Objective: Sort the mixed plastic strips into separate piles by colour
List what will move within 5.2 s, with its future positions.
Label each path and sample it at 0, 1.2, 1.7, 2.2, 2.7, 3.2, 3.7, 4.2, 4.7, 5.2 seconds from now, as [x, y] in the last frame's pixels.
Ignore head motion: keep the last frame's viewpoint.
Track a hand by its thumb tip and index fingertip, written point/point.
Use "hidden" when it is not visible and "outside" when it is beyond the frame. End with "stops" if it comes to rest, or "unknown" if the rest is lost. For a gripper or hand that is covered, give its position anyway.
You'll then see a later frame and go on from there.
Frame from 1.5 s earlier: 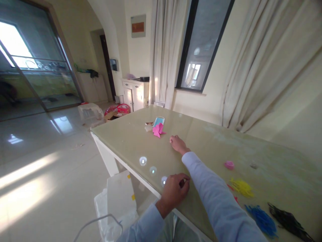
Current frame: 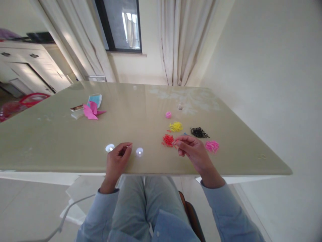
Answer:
clear plastic bottle: [180, 111] [180, 111] [180, 111] [180, 111] [180, 111] [179, 109] [161, 125] [146, 135] stops
single red plastic strip: [174, 143] [175, 145] [171, 150] hidden hidden hidden hidden hidden hidden hidden
left hand: [131, 146]/[131, 145] [132, 147]/[132, 146] [138, 145]/[138, 144] [171, 116]/[167, 107] [186, 114]/[174, 98] [183, 111]/[180, 104] [162, 129]/[166, 117] [146, 139]/[148, 129] stops
right hand: [176, 142]/[175, 141] [177, 147]/[171, 145] [174, 153]/[168, 151] [174, 154]/[168, 152] [174, 156]/[169, 154] [174, 156]/[169, 155] [175, 154]/[169, 152] [171, 147]/[171, 136] [172, 130]/[167, 128] [174, 132]/[167, 131]

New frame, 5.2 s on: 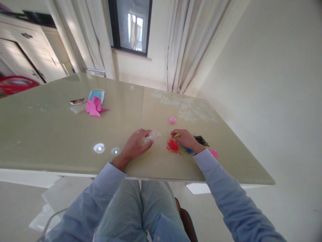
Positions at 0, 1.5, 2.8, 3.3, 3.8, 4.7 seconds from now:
small bunch of red plastic strips: hidden hidden [174, 143] [177, 140] [181, 135] [179, 139]
right hand: [178, 137]/[170, 136] [174, 141]/[174, 141] [176, 143]/[173, 144] [177, 139]/[176, 139] [182, 133]/[183, 131] [181, 138]/[181, 136]

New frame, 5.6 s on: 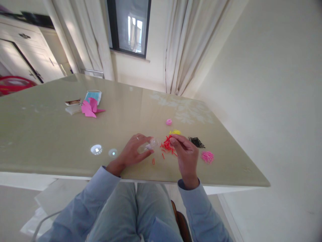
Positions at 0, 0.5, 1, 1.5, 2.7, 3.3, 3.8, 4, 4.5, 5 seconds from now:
clear plastic bottle: [150, 145] [150, 145] [149, 145] [148, 143] [146, 141] [149, 145] [150, 145] [157, 145] [184, 148] [189, 150]
small bunch of red plastic strips: [170, 138] [159, 140] [157, 141] [156, 139] hidden hidden hidden hidden hidden hidden
left hand: [152, 151]/[153, 139] [152, 150]/[154, 139] [152, 149]/[153, 139] [151, 147]/[152, 137] [151, 147]/[151, 137] [153, 151]/[149, 130] [153, 152]/[145, 126] [154, 155]/[145, 127] [152, 167]/[153, 149] [153, 153]/[154, 155]
right hand: [171, 139]/[170, 136] [161, 140]/[158, 138] [159, 140]/[155, 137] [158, 136]/[154, 138] [164, 138]/[161, 134] [149, 151]/[152, 134] [150, 149]/[152, 137] [155, 149]/[158, 137] [182, 153]/[187, 143] [189, 154]/[193, 145]

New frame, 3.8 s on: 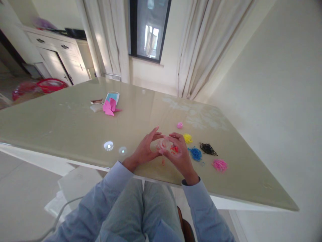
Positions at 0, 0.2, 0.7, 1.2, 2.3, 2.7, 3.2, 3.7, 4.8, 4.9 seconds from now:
clear plastic bottle: [162, 145] [169, 146] [195, 152] [201, 154] [202, 146] [199, 149] [199, 149] [202, 148] [198, 150] [198, 150]
left hand: [164, 152]/[157, 126] [165, 156]/[159, 127] [162, 168]/[164, 150] [163, 154]/[164, 156] [171, 148]/[173, 149] [170, 151]/[174, 147] [172, 149]/[173, 142] [175, 149]/[179, 151] [174, 145]/[172, 146] [174, 145]/[173, 146]
right hand: [161, 149]/[164, 138] [166, 149]/[170, 138] [194, 156]/[199, 147] [200, 158]/[205, 150] [201, 149]/[204, 143] [197, 152]/[200, 143] [197, 152]/[199, 145] [201, 149]/[203, 144] [195, 152]/[199, 145] [195, 152]/[199, 145]

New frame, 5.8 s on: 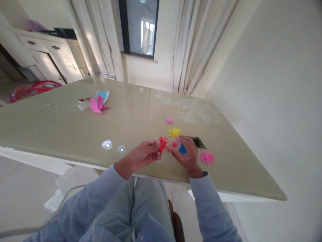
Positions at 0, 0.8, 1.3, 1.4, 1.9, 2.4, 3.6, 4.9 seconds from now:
large bunch of red plastic strips: [163, 143] [166, 142] [171, 142] [172, 142] [178, 142] [177, 140] [175, 140] [176, 137]
left hand: [163, 144]/[160, 149] [162, 142]/[162, 145] [168, 143]/[167, 147] [170, 143]/[166, 147] [173, 138]/[171, 142] [174, 136]/[171, 143] [166, 138]/[174, 147] [175, 133]/[181, 139]
right hand: [170, 148]/[175, 139] [167, 148]/[168, 141] [167, 148]/[168, 141] [167, 148]/[169, 141] [169, 145]/[173, 141] stops

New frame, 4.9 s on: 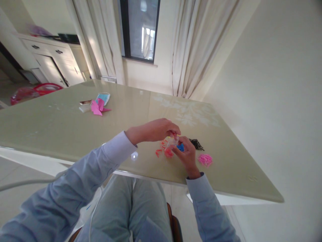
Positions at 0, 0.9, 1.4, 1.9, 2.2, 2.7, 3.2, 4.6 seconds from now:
clear plastic bottle: [172, 146] [171, 145] [171, 145] [172, 143] [159, 144] [145, 142] [147, 143] [144, 142]
large bunch of red plastic strips: [174, 137] [169, 151] [169, 152] [164, 147] [152, 145] [143, 143] [143, 143] [140, 142]
left hand: [173, 134]/[179, 139] [174, 133]/[177, 136] [175, 132]/[177, 135] [175, 154]/[174, 135] [161, 148]/[162, 139] [150, 143]/[151, 136] [150, 144]/[151, 136] [147, 144]/[148, 136]
right hand: [170, 145]/[173, 141] [171, 145]/[174, 140] [171, 145]/[173, 140] [173, 145]/[175, 140] [165, 148]/[168, 134] [175, 143]/[167, 139] [166, 142]/[163, 142] [169, 153]/[166, 147]

